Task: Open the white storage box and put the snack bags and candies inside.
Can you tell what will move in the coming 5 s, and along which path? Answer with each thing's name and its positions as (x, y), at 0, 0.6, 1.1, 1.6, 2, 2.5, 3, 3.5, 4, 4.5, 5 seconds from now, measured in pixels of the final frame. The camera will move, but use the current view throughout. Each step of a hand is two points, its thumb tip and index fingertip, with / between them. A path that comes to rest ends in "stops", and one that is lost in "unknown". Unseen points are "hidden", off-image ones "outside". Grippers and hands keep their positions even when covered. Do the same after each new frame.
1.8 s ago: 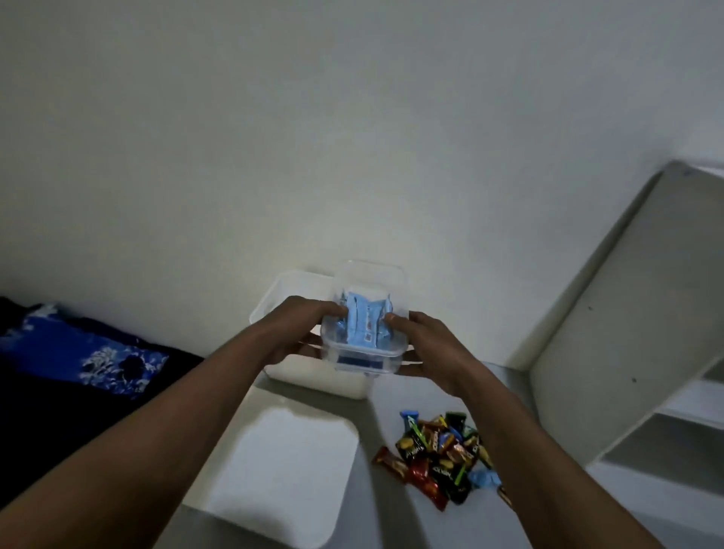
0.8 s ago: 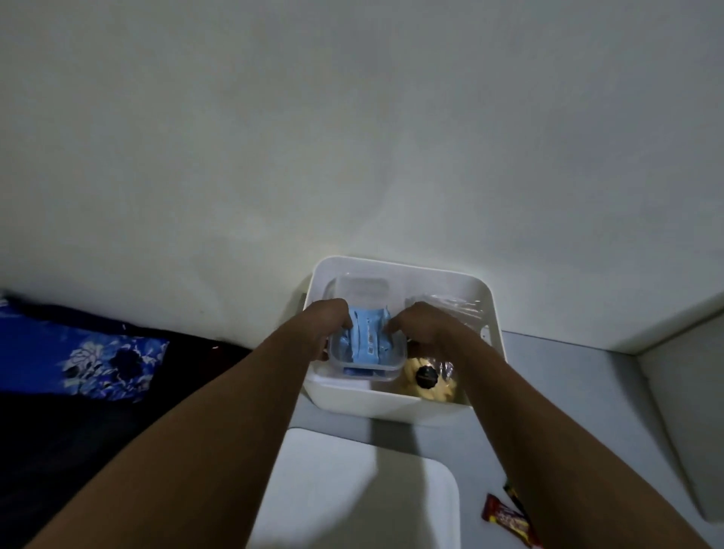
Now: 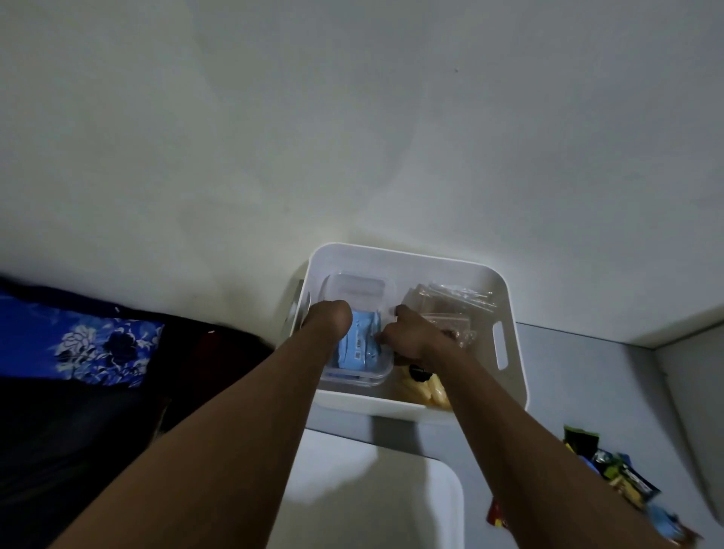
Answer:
clear zip bag of yellow snacks: (425, 379) (425, 379) (425, 379) (423, 358) (443, 360) stops
handful of mixed candies with a blue wrapper: (530, 457) (530, 457) (530, 457) (530, 457) (530, 457) (530, 457) (530, 457) (530, 457) (530, 457) (535, 461) (559, 458)
handful of dark, green and gold candies: (600, 472) (600, 472) (600, 472) (600, 472) (600, 472) (600, 472) (600, 472) (600, 472) (600, 472) (612, 465) (656, 462)
left hand: (335, 313)/(339, 322) (350, 332)/(322, 306) (384, 314)/(385, 291) (404, 306)/(407, 301) (445, 302)/(443, 300) (454, 318)/(449, 302) (446, 310)/(446, 293) (594, 414)/(592, 396) (610, 506)/(571, 447) (560, 477)/(545, 457) (590, 473)/(578, 462)
right hand: (379, 335)/(387, 319) (391, 334)/(395, 322) (438, 323)/(430, 301) (451, 326)/(456, 294) (494, 323)/(487, 309) (498, 317)/(489, 312) (498, 331)/(495, 317) (632, 413)/(627, 382) (604, 494)/(630, 444) (605, 470)/(610, 454) (649, 469)/(656, 467)

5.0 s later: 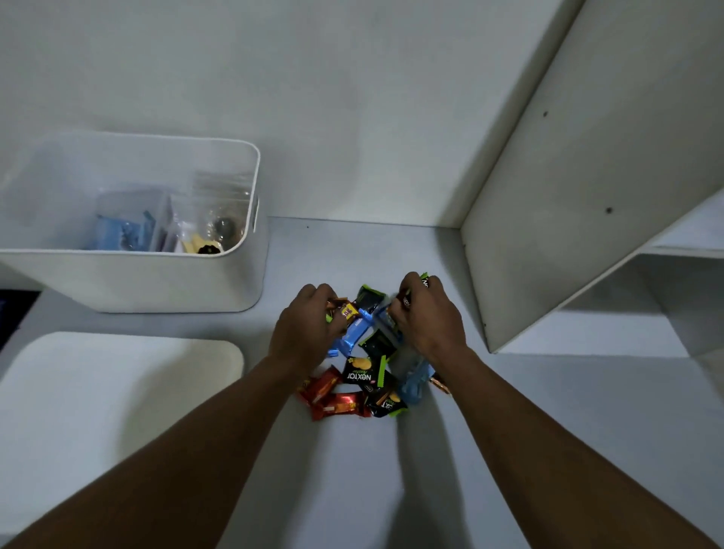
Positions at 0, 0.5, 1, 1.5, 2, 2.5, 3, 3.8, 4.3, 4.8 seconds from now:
handful of mixed candies with a blue wrapper: (335, 314) (194, 174) (124, 182) (164, 201) hidden hidden hidden hidden hidden hidden
handful of dark, green and gold candies: (409, 294) (301, 172) (175, 223) (190, 246) hidden hidden hidden hidden hidden hidden
handful of red-wrapped candies: (330, 396) (330, 396) (330, 396) (330, 396) (330, 396) (336, 384) (333, 372) (166, 187) (143, 171) (205, 246)
handful of blue and brown-yellow candies: (359, 323) (359, 323) (359, 323) (359, 323) (359, 323) (349, 317) (338, 313) (226, 163) (201, 200) hidden
left hand: (343, 311)/(335, 305) (196, 156)/(187, 148) (113, 157)/(108, 152) (164, 182)/(160, 182) (199, 196)/(196, 199) (353, 395)/(330, 359) (327, 380)/(315, 370) (129, 179)/(114, 160) (107, 161)/(95, 152) (176, 182)/(162, 167)
right hand: (397, 298)/(405, 296) (284, 169)/(297, 165) (158, 205)/(173, 199) (193, 203)/(199, 185) (277, 196)/(276, 183) (321, 337)/(342, 282) (327, 318)/(337, 304) (181, 163)/(198, 142) (153, 189)/(165, 182) (263, 198)/(257, 184)

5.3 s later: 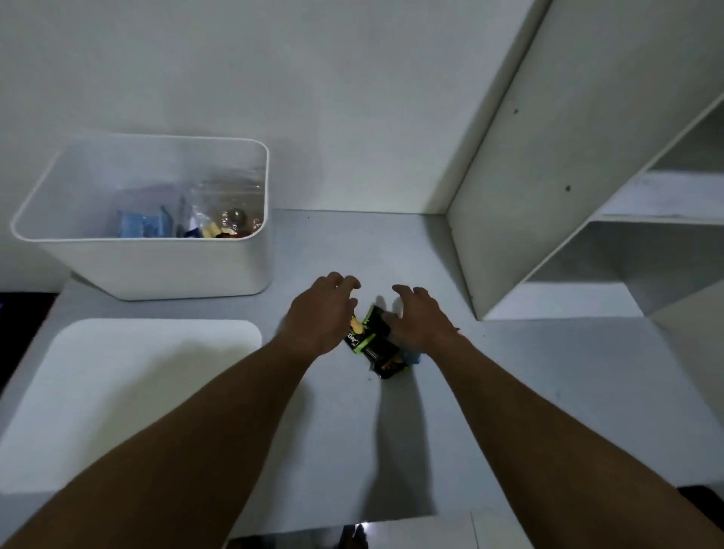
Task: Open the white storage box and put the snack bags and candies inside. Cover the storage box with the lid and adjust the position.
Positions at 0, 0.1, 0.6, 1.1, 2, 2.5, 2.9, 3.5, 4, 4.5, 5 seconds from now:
white storage box lid: (124, 398) (124, 398) (124, 398) (124, 398) (124, 398) (124, 398) (124, 398) (124, 398) (130, 408) (111, 420) (25, 327)
handful of black and green snack packets: (368, 335) (368, 335) (372, 329) (351, 335) (305, 236) (152, 166) (170, 229) (170, 229) (170, 229) (170, 229) hidden
handful of light blue and black packets: (398, 360) (398, 360) (408, 350) (394, 354) (354, 239) (214, 158) (224, 229) (224, 229) (224, 229) (224, 229) hidden
left hand: (353, 295)/(357, 282) (370, 308)/(376, 285) (376, 342)/(374, 317) (350, 339)/(343, 325) (306, 236)/(292, 224) (172, 172)/(165, 154) (164, 171)/(168, 162) (60, 344)/(58, 333) (94, 422)/(44, 379) (37, 414)/(21, 382) outside
right hand: (385, 310)/(397, 286) (385, 329)/(407, 301) (388, 353)/(405, 318) (383, 359)/(393, 336) (347, 224)/(351, 227) (192, 137)/(203, 136) (210, 162)/(206, 161) (205, 285)/(240, 247) (208, 407)/(246, 383) (228, 397)/(277, 368) (220, 304)/(240, 263)

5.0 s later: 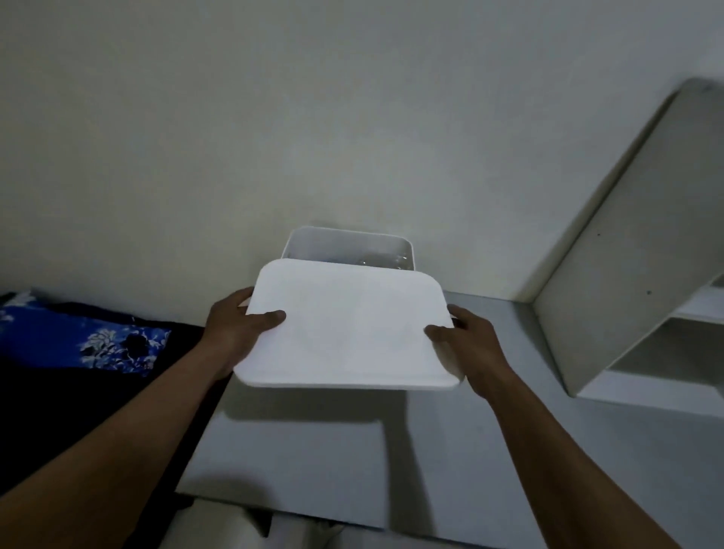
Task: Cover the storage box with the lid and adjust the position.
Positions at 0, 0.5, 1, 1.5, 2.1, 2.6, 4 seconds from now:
white storage box lid: (348, 325) (340, 259) (341, 266) (339, 266) (339, 264) (343, 262) (346, 261)
left hand: (284, 315)/(265, 290) (293, 246)/(283, 234) (303, 249)/(288, 238) (281, 242)/(283, 236) (278, 244)/(280, 233) (290, 243)/(282, 237) (302, 240)/(287, 227)
right hand: (429, 330)/(435, 310) (400, 259)/(405, 257) (389, 263)/(409, 252) (393, 256)/(409, 266) (393, 259)/(410, 265) (400, 254)/(408, 261) (402, 263)/(408, 266)

